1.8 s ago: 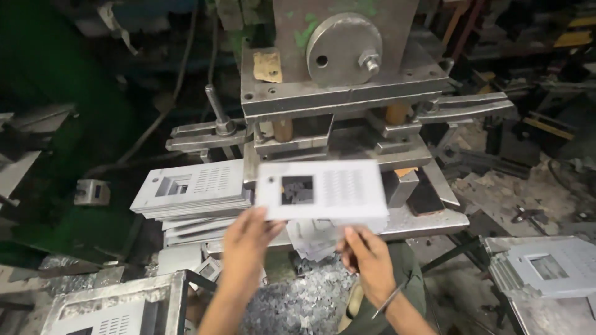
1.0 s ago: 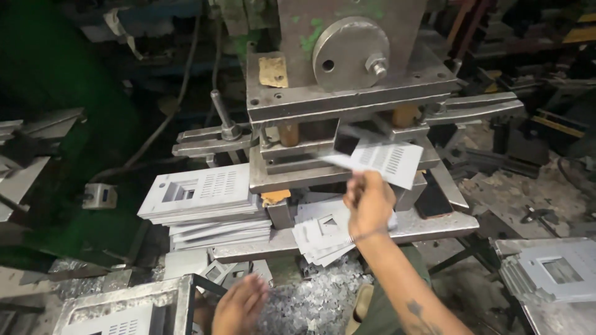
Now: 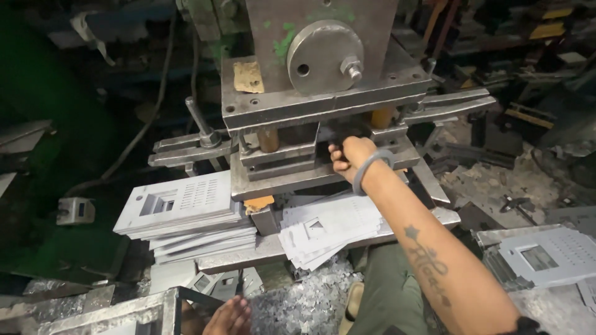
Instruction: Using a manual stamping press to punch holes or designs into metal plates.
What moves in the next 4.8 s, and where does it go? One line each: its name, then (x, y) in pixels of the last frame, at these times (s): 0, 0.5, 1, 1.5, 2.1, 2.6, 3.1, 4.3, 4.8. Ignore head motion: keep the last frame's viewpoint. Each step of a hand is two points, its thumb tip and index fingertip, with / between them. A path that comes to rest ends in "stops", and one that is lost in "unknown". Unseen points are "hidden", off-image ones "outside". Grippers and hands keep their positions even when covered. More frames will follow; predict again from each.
grey slotted metal plate: (343, 136) (342, 137) (337, 139) (329, 180) (331, 222) stops
grey slotted metal plate: (175, 201) (175, 201) (175, 198) (123, 220) (131, 223) (107, 236) (87, 252) (182, 238) (329, 186)
grey slotted metal plate: hidden hidden hidden (180, 197) (157, 207) (140, 216) (132, 220) (135, 228) (135, 228)
left hand: (225, 306)/(235, 299) (114, 240)/(114, 249) (131, 219)/(120, 217) (55, 262)/(67, 255) (83, 259)/(97, 261) (50, 285)/(65, 279) (17, 311)/(39, 299) (132, 303)/(142, 288) (270, 213)/(278, 209)
right hand: (342, 146)/(337, 142) (333, 150)/(328, 147) (332, 149)/(326, 143) (354, 196)/(348, 201) (344, 250)/(337, 264) (342, 264)/(335, 277) (345, 267)/(337, 280) (393, 292)/(382, 299) (360, 222)/(346, 218)

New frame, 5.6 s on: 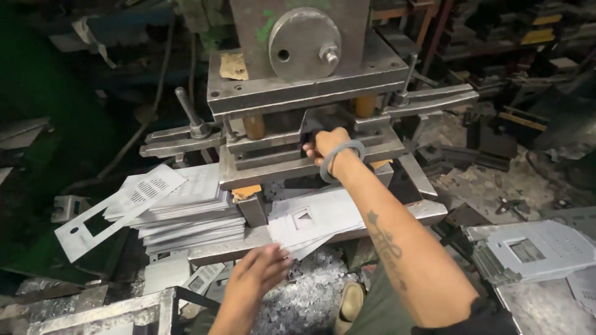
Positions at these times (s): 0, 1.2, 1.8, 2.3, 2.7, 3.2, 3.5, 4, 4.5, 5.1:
grey slotted metal plate: (323, 130) (322, 125) (317, 123) (315, 205) (312, 213) (312, 213) (312, 213) (312, 213) (312, 213) hidden
grey slotted metal plate: (121, 210) (111, 213) (115, 217) (179, 200) (317, 152) (321, 126) (325, 122) (326, 122) (321, 125) (319, 202)
grey slotted metal plate: hidden (135, 207) (135, 207) (135, 207) (135, 207) (135, 207) (135, 207) (157, 191) (132, 205) (24, 230)
left hand: (266, 248)/(280, 247) (70, 251)/(81, 250) (71, 263)/(86, 258) (117, 248)/(136, 241) (262, 169)/(274, 170) (193, 259)/(209, 251) (86, 275)/(101, 274) (102, 206)/(104, 207) (83, 233)/(94, 237) outside
right hand: (316, 135)/(309, 141) (316, 135)/(309, 135) (311, 128)/(308, 127) (337, 222)/(332, 231) (325, 166)/(315, 170) (321, 131)/(312, 131) (320, 132)/(312, 133) (320, 135)/(313, 134) (315, 130)/(307, 130) (345, 220)/(340, 223)

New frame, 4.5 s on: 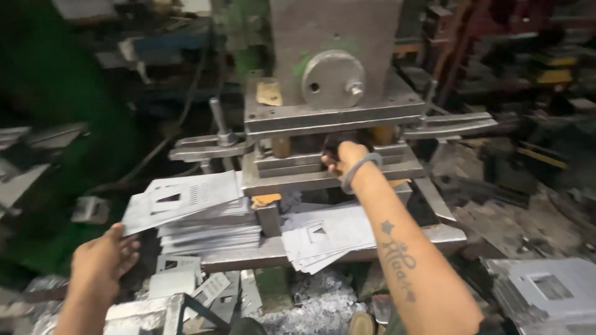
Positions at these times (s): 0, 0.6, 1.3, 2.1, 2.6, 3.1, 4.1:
grey slotted metal plate: (345, 142) (340, 216) (334, 228) (334, 228) (334, 228) (334, 228) hidden
grey slotted metal plate: (182, 198) (96, 209) (342, 157) (354, 140) (352, 141) (348, 143) (336, 229)
grey slotted metal plate: hidden (191, 203) (191, 203) (191, 203) (192, 203) (170, 208) (358, 166)
left hand: (118, 228)/(126, 232) outside/(20, 255) (278, 187)/(296, 187) (98, 292)/(131, 289) (118, 235)/(128, 237) (97, 249)/(112, 246) (294, 189)/(305, 184)
right hand: (338, 147)/(331, 147) (365, 235)/(359, 238) (342, 160)/(334, 165) (347, 155)/(340, 152) (345, 154)/(337, 154) (350, 150)/(346, 151) (350, 179)/(342, 181)

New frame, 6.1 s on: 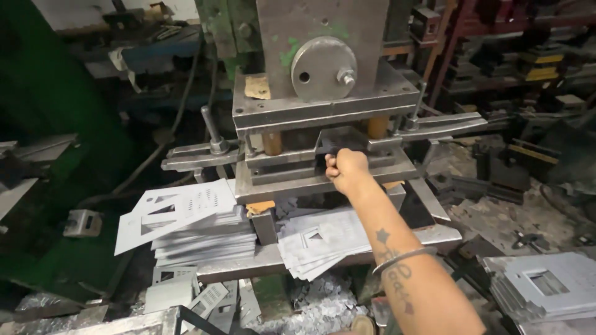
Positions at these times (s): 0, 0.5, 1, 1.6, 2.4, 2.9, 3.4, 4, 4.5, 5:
grey slotted metal plate: (340, 145) (336, 145) (337, 144) (338, 146) (325, 231) stops
grey slotted metal plate: (175, 216) (175, 216) (175, 216) (175, 215) (148, 211) (246, 201) (340, 178) (338, 142) (342, 142) (339, 148)
right hand: (339, 154)/(335, 150) (331, 156)/(327, 151) (329, 157)/(323, 153) (331, 154)/(326, 150) (363, 258)/(356, 268) (342, 248)/(332, 242) (349, 193)/(340, 199) (333, 151)/(326, 151) (334, 156)/(330, 153) (331, 160)/(326, 158)

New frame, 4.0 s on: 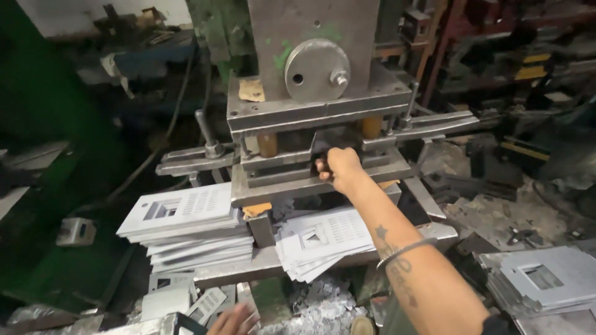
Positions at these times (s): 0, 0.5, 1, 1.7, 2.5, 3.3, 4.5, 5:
grey slotted metal plate: (333, 145) (337, 148) (337, 156) (326, 152) (331, 158) (323, 151) (334, 150) (331, 149)
grey slotted metal plate: (177, 207) (177, 207) (178, 201) (160, 219) (135, 242) (164, 237) (170, 212) (164, 211)
left hand: (242, 301)/(250, 297) (91, 278)/(113, 280) (114, 232)/(117, 234) (91, 281)/(97, 279) (77, 287)/(91, 286) (101, 294)/(114, 291) (220, 200)/(219, 186) (219, 197)/(217, 183)
right hand: (328, 154)/(321, 154) (330, 159)/(325, 156) (327, 163)/(321, 162) (321, 161)/(314, 161) (323, 165)/(317, 167) (320, 161)/(314, 162) stops

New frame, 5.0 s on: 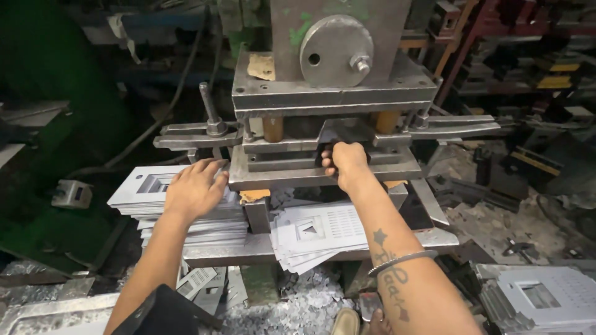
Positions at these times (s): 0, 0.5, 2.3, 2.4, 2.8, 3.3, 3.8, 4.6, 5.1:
grey slotted metal plate: (343, 138) (341, 136) (282, 249) (294, 242) (333, 149) (344, 138) (342, 133) (345, 139) (333, 172)
left hand: (223, 175)/(223, 160) (222, 173)/(221, 159) (324, 281)/(307, 223) (326, 275)/(298, 209) (225, 185)/(206, 168) stops
right hand: (335, 151)/(327, 150) (334, 149)/(327, 148) (270, 300)/(306, 233) (341, 271)/(325, 235) (338, 150)/(332, 156) (341, 146)/(333, 143) (332, 145)/(326, 144) (335, 147)/(327, 147) (355, 187)/(347, 192)

